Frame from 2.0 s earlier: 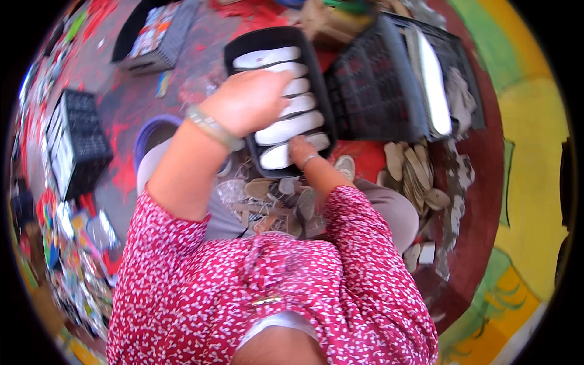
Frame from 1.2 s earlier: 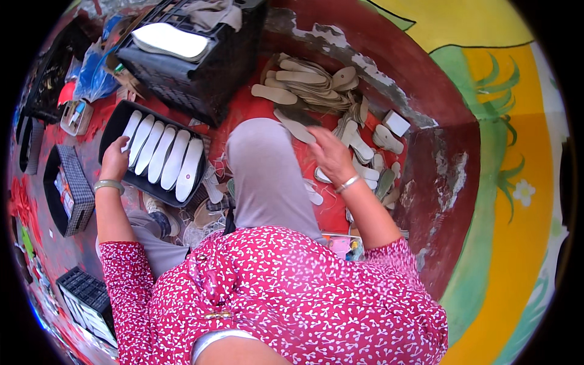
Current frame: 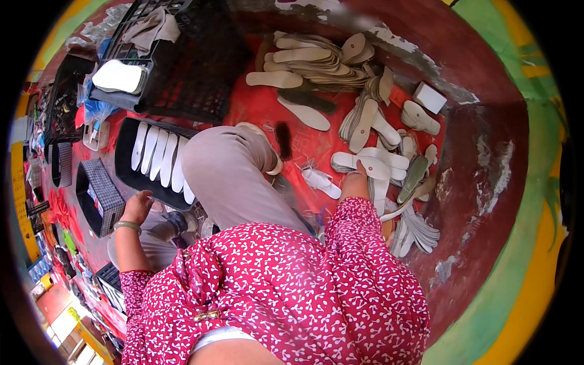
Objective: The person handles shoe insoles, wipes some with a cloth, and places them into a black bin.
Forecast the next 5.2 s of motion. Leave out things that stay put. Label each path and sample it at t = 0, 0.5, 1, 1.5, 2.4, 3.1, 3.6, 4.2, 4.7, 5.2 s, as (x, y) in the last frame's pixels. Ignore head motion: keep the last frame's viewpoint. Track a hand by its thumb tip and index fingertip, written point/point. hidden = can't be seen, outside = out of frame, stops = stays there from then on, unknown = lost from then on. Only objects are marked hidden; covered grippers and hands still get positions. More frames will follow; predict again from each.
tied bundle of white insoles: (367, 164) (361, 102) (58, 215) (61, 214) (60, 213) (74, 193) (75, 155) (67, 154) (61, 164) (60, 175)
left hand: (151, 201)/(149, 193) (151, 195)/(150, 185) (65, 192)/(70, 171) (62, 201)/(69, 174) (62, 198)/(71, 173) (77, 169)/(86, 159) (98, 167)/(100, 146) (95, 174)/(91, 149) (89, 183)/(95, 160) (90, 192)/(82, 174)
right hand: (363, 158)/(358, 157) (363, 120)/(348, 105) (80, 193)/(87, 181) (87, 189)/(84, 184) (92, 193)/(82, 193) (81, 173)/(91, 158) (81, 122)/(91, 114) (75, 123)/(81, 105) (72, 153)/(75, 124) (78, 160)/(79, 141)

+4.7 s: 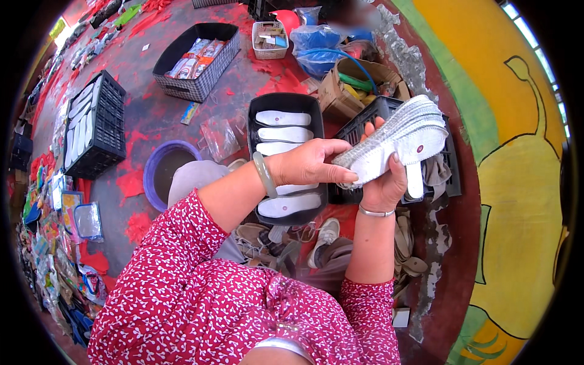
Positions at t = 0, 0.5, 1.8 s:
left hand: (352, 174)/(358, 161) (340, 175)/(351, 147) (349, 149)/(363, 142)
right hand: (394, 156)/(394, 122) (378, 155)/(371, 122) (404, 152)/(390, 124)

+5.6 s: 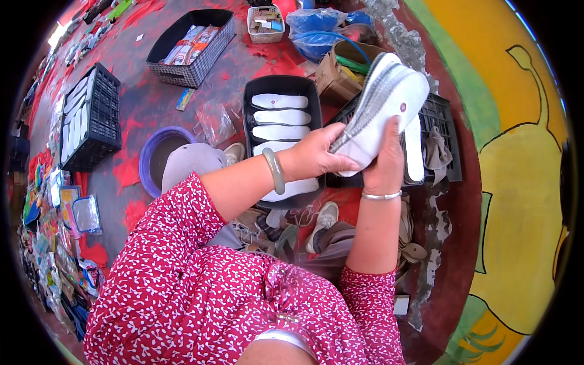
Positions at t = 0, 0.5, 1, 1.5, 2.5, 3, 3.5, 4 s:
tied bundle of white insoles: (381, 113) (370, 84) (393, 123) (390, 122) (393, 123) (395, 123) (393, 127) (395, 130)
left hand: (356, 171)/(356, 139) (344, 111)/(352, 106) (356, 160)/(354, 121) (353, 154)/(336, 122) (353, 151)/(355, 118) (345, 144)/(359, 117) (346, 153)/(359, 141) (344, 151)/(342, 142)
right hand: (394, 119)/(376, 110) (370, 131)/(357, 105) (408, 132)/(379, 105) (404, 130)/(376, 102) (402, 127)/(385, 105) (398, 130)/(388, 102) (381, 127)/(380, 119) (380, 126)/(384, 119)

